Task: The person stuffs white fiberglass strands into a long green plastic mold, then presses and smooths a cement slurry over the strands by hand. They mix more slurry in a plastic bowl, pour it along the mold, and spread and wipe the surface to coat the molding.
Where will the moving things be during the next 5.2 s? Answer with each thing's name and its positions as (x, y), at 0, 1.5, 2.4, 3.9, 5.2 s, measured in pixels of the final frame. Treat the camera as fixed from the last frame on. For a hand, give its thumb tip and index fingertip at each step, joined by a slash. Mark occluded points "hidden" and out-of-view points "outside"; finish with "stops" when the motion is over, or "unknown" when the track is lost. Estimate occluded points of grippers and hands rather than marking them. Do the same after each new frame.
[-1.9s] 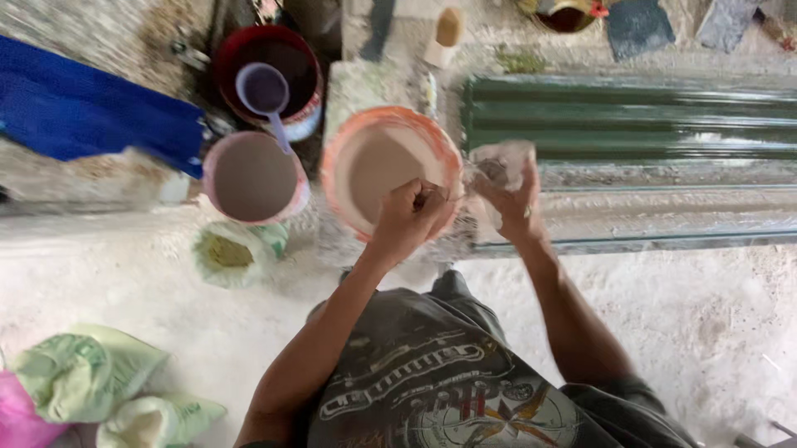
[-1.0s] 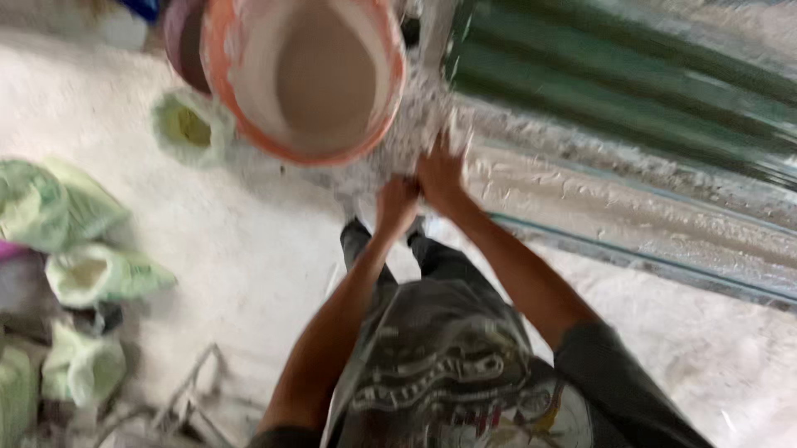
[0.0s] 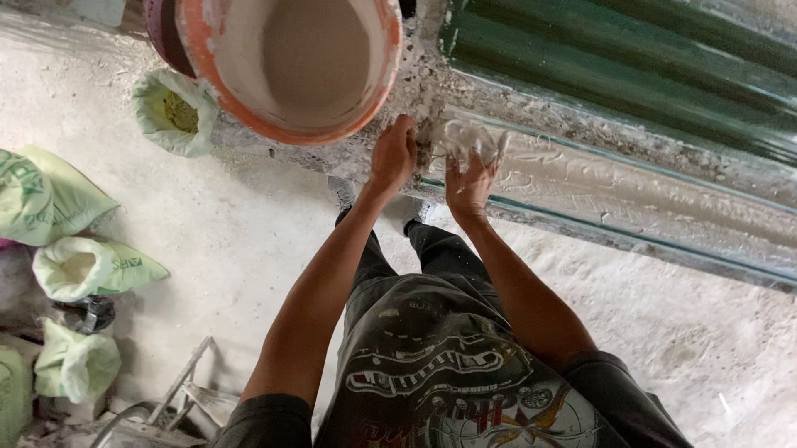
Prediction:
small wad of fiberglass strands: (422, 144) (420, 149) (429, 120) (428, 133) hidden
left hand: (406, 138)/(407, 131) (426, 170)/(407, 139) (435, 140)/(405, 122) (414, 139)/(399, 123) (419, 144)/(416, 133)
right hand: (448, 147)/(459, 131) (422, 193)/(434, 153) (454, 185)/(474, 150) (478, 154)/(492, 152) outside

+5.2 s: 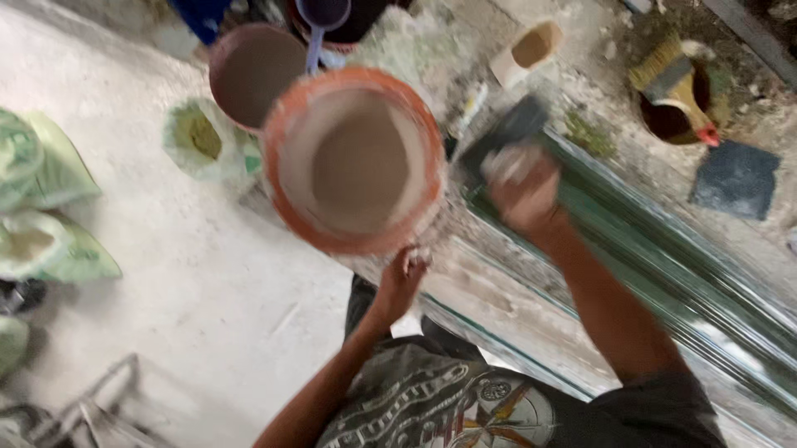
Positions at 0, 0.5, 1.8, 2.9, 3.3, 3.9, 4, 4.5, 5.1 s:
dark flat scraper: (504, 133) (437, 238) (469, 267) (669, 382) (741, 434) outside outside outside outside
left hand: (422, 264)/(421, 251) (409, 267)/(409, 260) (449, 294)/(447, 281) (652, 409)/(647, 399) outside/(723, 447) outside outside outside outside
right hand: (520, 161)/(510, 155) (460, 237)/(463, 215) (484, 237)/(490, 233) (683, 357)/(683, 350) (759, 410)/(760, 405) outside outside outside outside

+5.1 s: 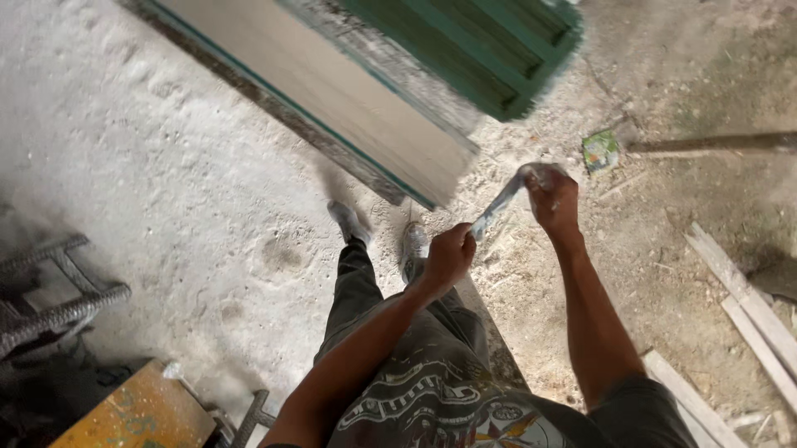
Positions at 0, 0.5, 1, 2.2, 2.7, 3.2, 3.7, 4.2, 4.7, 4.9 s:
dark flat scraper: (501, 202) (556, 129) (357, 171) outside outside outside outside outside stops
left hand: (472, 230)/(471, 219) (499, 173)/(510, 166) (349, 202)/(353, 194) outside outside outside outside outside outside outside
right hand: (524, 165)/(522, 158) (540, 215)/(547, 205) (613, 208)/(636, 218) outside outside outside outside outside outside outside

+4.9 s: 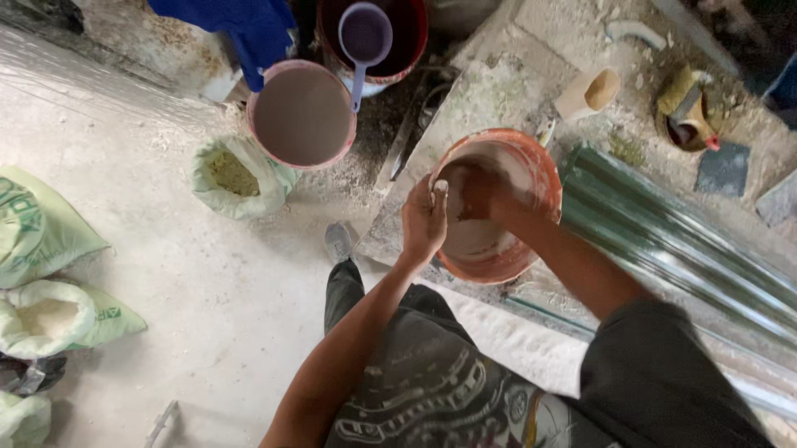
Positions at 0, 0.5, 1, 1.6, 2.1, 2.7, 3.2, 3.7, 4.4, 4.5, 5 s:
orange plastic bucket: (494, 205) (490, 210) (489, 211) (492, 211) (500, 201) (495, 205) (495, 209) (486, 220) (485, 224) (486, 222) (519, 239)
left hand: (444, 176)/(439, 163) (443, 179)/(436, 163) (439, 177)/(435, 164) (453, 170)/(448, 160) (459, 163)/(456, 153) (457, 147)/(476, 150) (487, 169)/(456, 171) (500, 231)/(491, 241) (506, 267)/(503, 278) (510, 272)/(510, 281) (554, 297)/(556, 305)
right hand: (450, 193)/(454, 191) (441, 211)/(450, 211) (452, 199)/(461, 202) (465, 180)/(475, 184) (496, 183)/(506, 187) (430, 232)/(443, 236) (467, 208)/(479, 220) (540, 219)/(526, 218) (519, 222)/(518, 223) (513, 222)/(513, 223) (543, 231)/(542, 232)

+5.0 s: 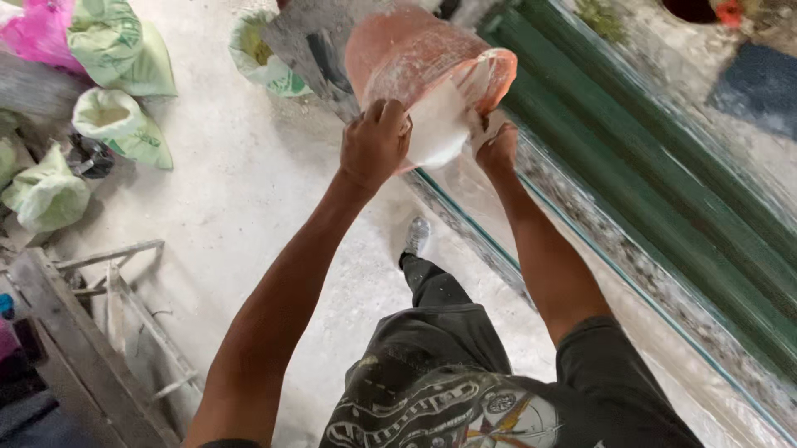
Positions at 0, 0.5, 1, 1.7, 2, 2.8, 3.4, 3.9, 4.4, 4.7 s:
orange plastic bucket: (427, 85) (580, 222) outside outside outside outside outside outside outside outside
left hand: (407, 111)/(399, 110) (577, 271)/(578, 270) outside outside outside outside outside outside outside outside
right hand: (470, 101)/(476, 111) (611, 216)/(618, 225) outside outside outside outside outside outside outside outside

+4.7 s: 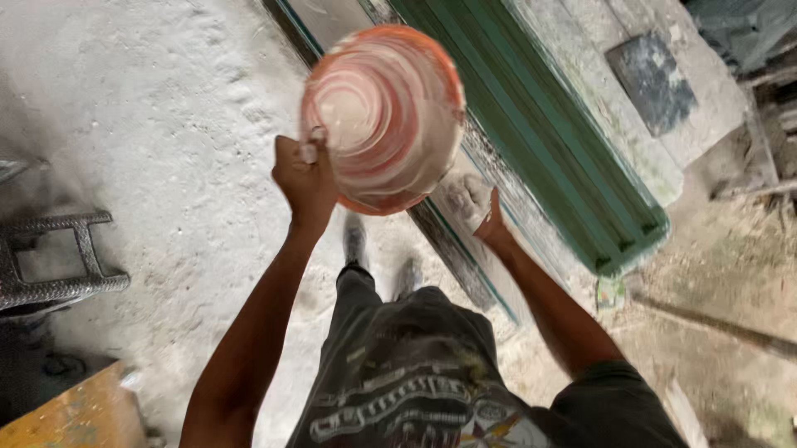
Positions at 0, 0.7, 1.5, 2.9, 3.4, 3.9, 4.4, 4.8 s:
orange plastic bucket: (381, 118) (488, 174) (438, 173) (484, 149) (481, 154) (513, 168) (549, 150) (522, 147)
left hand: (321, 131)/(307, 158) (463, 194)/(449, 196) (374, 168)/(356, 189) (421, 154)/(418, 137) (416, 147)/(410, 122) (442, 155)/(440, 129) (461, 140)/(459, 113) (440, 147)/(442, 128)
right hand: (461, 177)/(462, 188) (431, 183)/(422, 185) (586, 274)/(570, 275) (404, 164)/(407, 160) (457, 159)/(457, 156) (490, 154)/(492, 150) (442, 143)/(457, 130) (494, 135)/(504, 129)

